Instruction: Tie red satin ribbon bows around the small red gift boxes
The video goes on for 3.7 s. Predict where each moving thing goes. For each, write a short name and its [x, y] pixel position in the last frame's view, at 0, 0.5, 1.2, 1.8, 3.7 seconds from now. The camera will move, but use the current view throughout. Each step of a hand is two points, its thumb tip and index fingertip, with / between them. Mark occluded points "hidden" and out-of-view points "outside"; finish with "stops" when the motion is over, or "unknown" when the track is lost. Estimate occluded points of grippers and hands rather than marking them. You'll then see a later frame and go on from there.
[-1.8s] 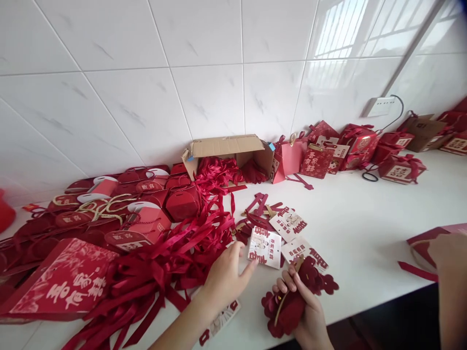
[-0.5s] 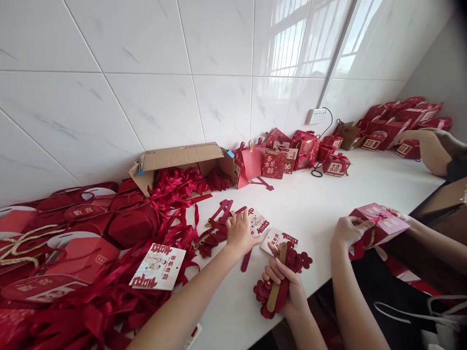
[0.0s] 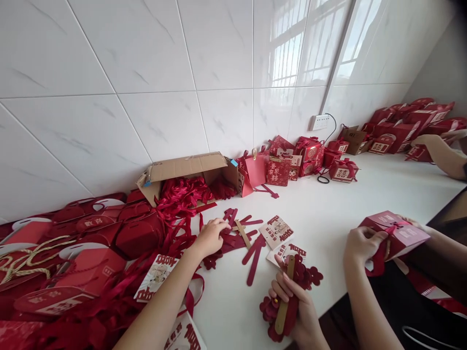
left hand: [221, 235]/[231, 229] [231, 220]/[229, 221] [226, 219]/[223, 215] [225, 218]/[223, 215] [205, 233]/[207, 225]
right hand: [285, 275]/[282, 258] [323, 249]/[314, 240] [310, 248]/[306, 240] [278, 276]/[285, 269] [281, 279]/[283, 275]

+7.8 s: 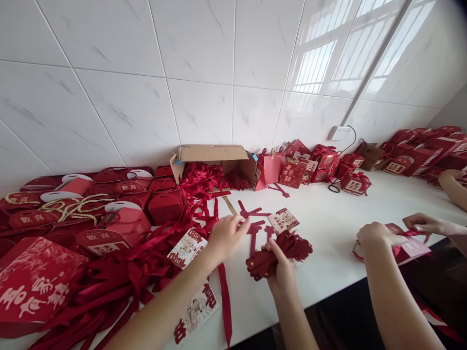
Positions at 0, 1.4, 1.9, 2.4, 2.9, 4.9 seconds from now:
bundle of dark red paper strips: [252, 227] [246, 232] [238, 234] [237, 234] [239, 235] [258, 233]
left hand: [246, 226]/[243, 219] [238, 235]/[234, 232] [227, 240]/[221, 237] [228, 238]/[223, 237] [228, 222]/[225, 221] [257, 246]/[252, 246]

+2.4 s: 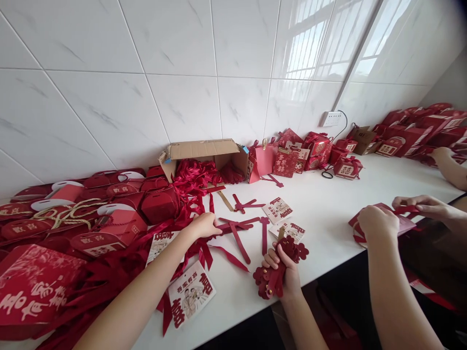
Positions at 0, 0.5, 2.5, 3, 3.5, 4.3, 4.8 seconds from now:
bundle of dark red paper strips: [231, 227] [231, 227] [249, 224] [243, 223] stops
red paper strip with flower tip: [264, 236] [264, 236] [264, 236] [267, 235] [243, 238] stops
left hand: [222, 231]/[217, 231] [220, 216]/[217, 215] [251, 236]/[246, 236] [266, 236]/[258, 237] [240, 232]/[234, 233] [240, 204]/[236, 204] [244, 206]/[241, 202]
right hand: [351, 202]/[350, 213] [367, 198]/[387, 205] unknown

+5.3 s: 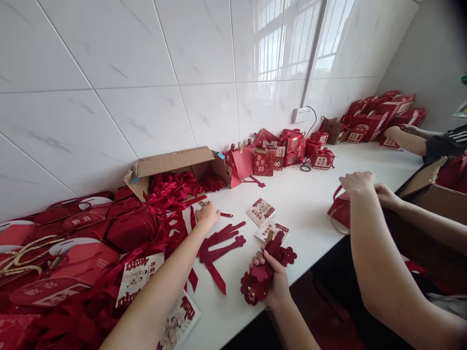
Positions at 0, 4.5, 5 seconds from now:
left hand: [217, 211]/[213, 207] [252, 287]/[254, 289] [206, 272]/[214, 280]
right hand: [296, 220]/[288, 214] [358, 194]/[368, 205] unknown

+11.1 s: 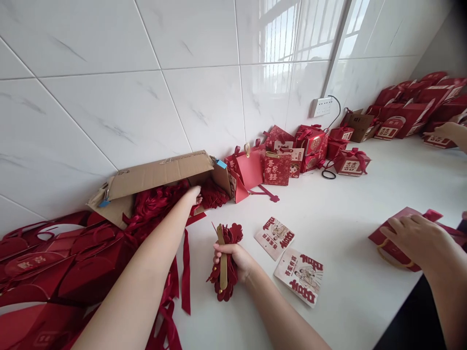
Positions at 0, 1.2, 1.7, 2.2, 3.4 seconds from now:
bunch of dark red flower-shaped paper handles: [225, 261] hidden [234, 243] [220, 210] hidden

